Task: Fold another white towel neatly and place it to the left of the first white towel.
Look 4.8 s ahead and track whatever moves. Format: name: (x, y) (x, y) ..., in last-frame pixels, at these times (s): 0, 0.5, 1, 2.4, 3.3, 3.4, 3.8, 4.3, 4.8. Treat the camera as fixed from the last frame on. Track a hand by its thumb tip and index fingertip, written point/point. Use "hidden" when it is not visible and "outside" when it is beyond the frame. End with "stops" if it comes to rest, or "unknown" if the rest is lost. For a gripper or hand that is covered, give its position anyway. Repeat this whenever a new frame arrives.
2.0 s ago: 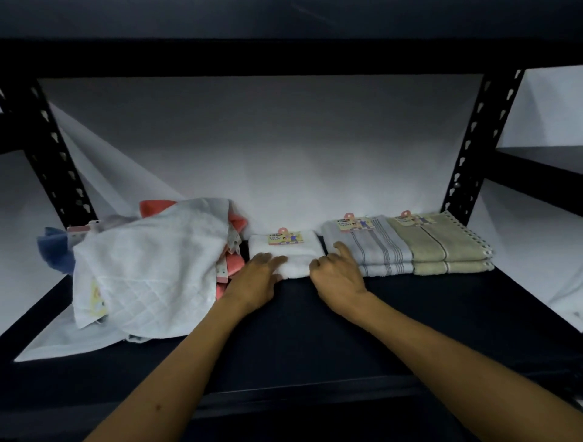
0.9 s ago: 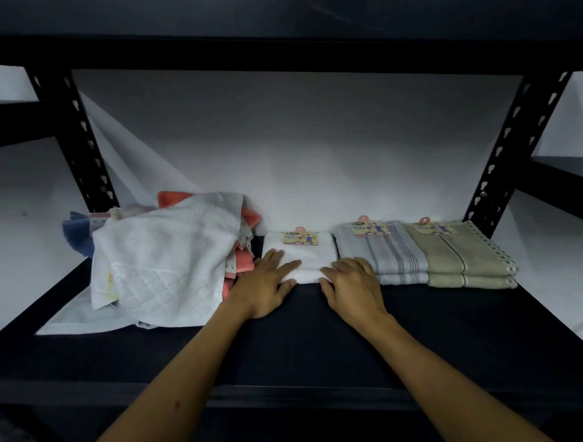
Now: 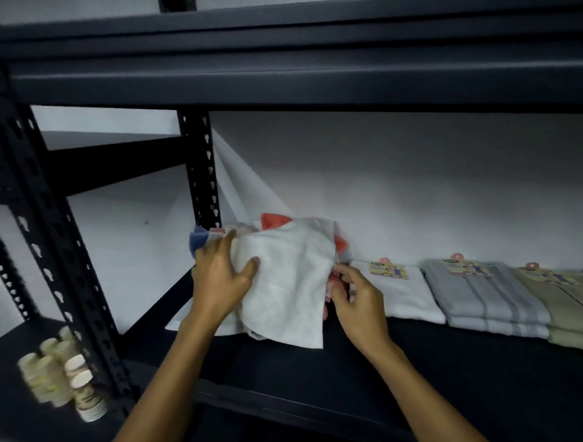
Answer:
white quilted face towel: (282, 278) (288, 281) (381, 333) (367, 278) (450, 367) (454, 370) (456, 375) (477, 376) (490, 391)
left hand: (255, 260)/(237, 238) (247, 248)/(258, 245) (334, 303)/(328, 307) (364, 241)/(354, 179) (368, 316)/(368, 294) (369, 326)/(365, 299) (373, 340)/(370, 305) (375, 365)/(385, 363) (358, 354)/(364, 340)
right hand: (334, 281)/(333, 263) (313, 256)/(300, 244) (407, 327)/(407, 314) (428, 203)/(434, 205) outside outside (582, 396)/outside (573, 440)/(551, 417) outside/(467, 415)

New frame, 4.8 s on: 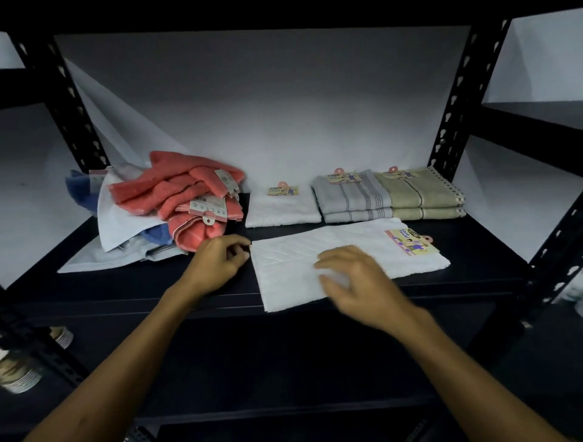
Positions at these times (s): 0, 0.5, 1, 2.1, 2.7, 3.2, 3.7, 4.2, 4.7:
white quilted face towel: (339, 255) (333, 258) (325, 257) (324, 258) (321, 257) (326, 264) (337, 276) (339, 280) (352, 284)
left hand: (244, 253)/(250, 243) (253, 248)/(254, 247) (250, 247)/(252, 249) (241, 239)/(257, 243) (244, 239)/(248, 235) (292, 252)/(297, 232) (319, 238)/(320, 230) (327, 248)/(319, 245) (321, 258)/(321, 242)
right hand: (322, 279)/(313, 269) (271, 308)/(259, 296) (284, 311)/(265, 297) (263, 312)/(264, 306) (264, 316)/(260, 308) (358, 254)/(355, 239) (378, 281)/(399, 262) (385, 292)/(392, 275) (405, 267)/(412, 247)

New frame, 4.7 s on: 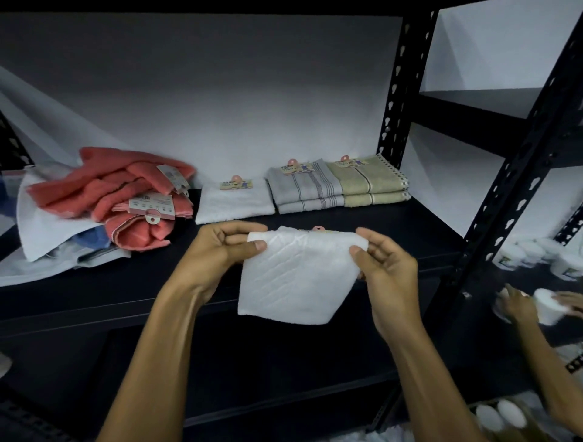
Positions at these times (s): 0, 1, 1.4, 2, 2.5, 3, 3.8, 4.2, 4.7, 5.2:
white quilted face towel: (299, 272) (253, 212) (232, 189) (256, 252) (270, 280) (283, 301) (280, 305) (277, 305) (277, 305) (241, 222)
left hand: (266, 248)/(267, 232) (212, 174)/(213, 159) (192, 196)/(191, 185) (231, 301)/(231, 294) (235, 307)/(220, 286) (255, 330)/(241, 295) (257, 305)/(251, 283) (250, 298)/(255, 281) (236, 283)/(237, 266) (207, 194)/(215, 193)
right hand: (349, 251)/(355, 230) (284, 154)/(282, 152) (266, 175)/(261, 167) (309, 267)/(304, 251) (305, 282)/(317, 271) (317, 274)/(315, 270) (298, 273)/(293, 270) (293, 277)/(285, 276) (305, 261)/(305, 247) (270, 185)/(268, 184)

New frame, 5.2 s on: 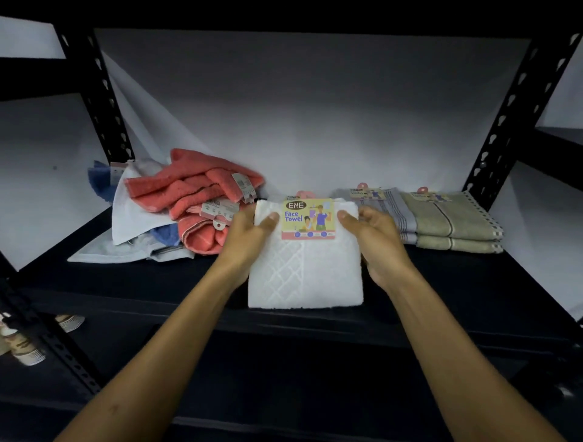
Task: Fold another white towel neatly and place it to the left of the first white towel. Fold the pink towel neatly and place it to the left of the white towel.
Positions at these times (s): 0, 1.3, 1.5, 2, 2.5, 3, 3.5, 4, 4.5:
white quilted face towel: (306, 255) (300, 211) stops
pink striped face towel: (187, 187) (187, 187) (187, 187) (181, 187) (188, 188) (199, 167) (254, 177) (343, 247) (364, 271)
left hand: (274, 214)/(283, 214) (300, 218)/(297, 203) (298, 220)/(294, 201) (236, 194)/(245, 192) (210, 189)/(220, 170) (184, 100)/(194, 109) (215, 206)/(229, 200) (268, 235)/(267, 201) (298, 255)/(295, 245)
right hand: (340, 216)/(338, 213) (305, 228)/(304, 208) (305, 231)/(308, 205) (290, 205)/(286, 195) (241, 189)/(233, 170) (217, 108)/(230, 111) (304, 87)/(311, 79) (422, 232)/(420, 231) (441, 265)/(457, 253)

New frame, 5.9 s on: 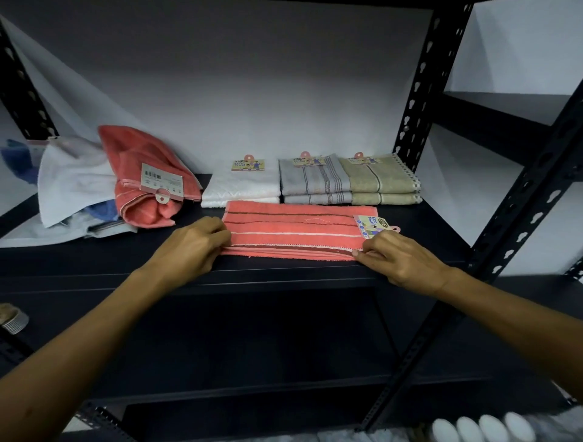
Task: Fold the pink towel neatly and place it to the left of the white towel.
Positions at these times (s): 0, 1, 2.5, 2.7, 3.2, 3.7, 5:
pink striped face towel: (299, 231) (301, 235) (320, 291) (324, 291) (319, 237) (287, 198) (305, 247)
left hand: (212, 251)/(221, 247) (302, 227)/(292, 204) (288, 283)/(294, 269) (296, 290)/(301, 272) (282, 202)/(281, 164) (250, 144)/(251, 143) (246, 228)/(251, 220)
right hand: (371, 249)/(352, 243) (361, 229)/(345, 228) (356, 289)/(352, 268) (361, 292)/(359, 265) (373, 205)/(373, 173) (320, 151)/(322, 146) (309, 212)/(311, 217)

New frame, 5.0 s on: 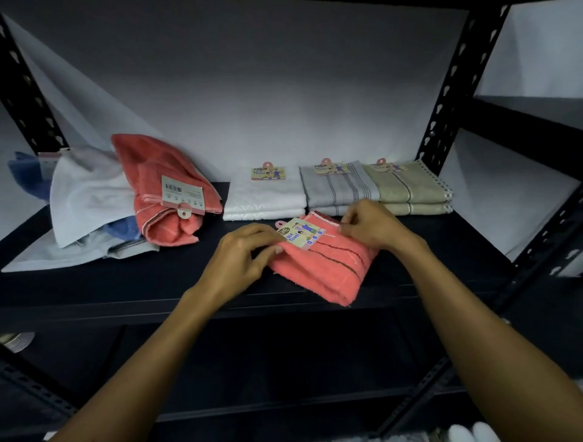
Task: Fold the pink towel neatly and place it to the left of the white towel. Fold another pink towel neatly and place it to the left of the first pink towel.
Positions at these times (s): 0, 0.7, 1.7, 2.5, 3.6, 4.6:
pink striped face towel: (326, 258) (318, 265) (417, 245) (431, 237) stops
pink striped face towel: (167, 191) (167, 191) (167, 191) (167, 191) (145, 177) (251, 181)
left hand: (280, 248)/(284, 239) (280, 248)/(278, 246) (373, 244)/(356, 224) (271, 230)/(259, 211) (119, 128)/(119, 119) (166, 179)/(182, 169)
right hand: (341, 228)/(343, 232) (302, 252)/(283, 233) (424, 237)/(422, 216) (307, 224)/(307, 204) (148, 117)/(154, 113) (321, 136)/(326, 139)

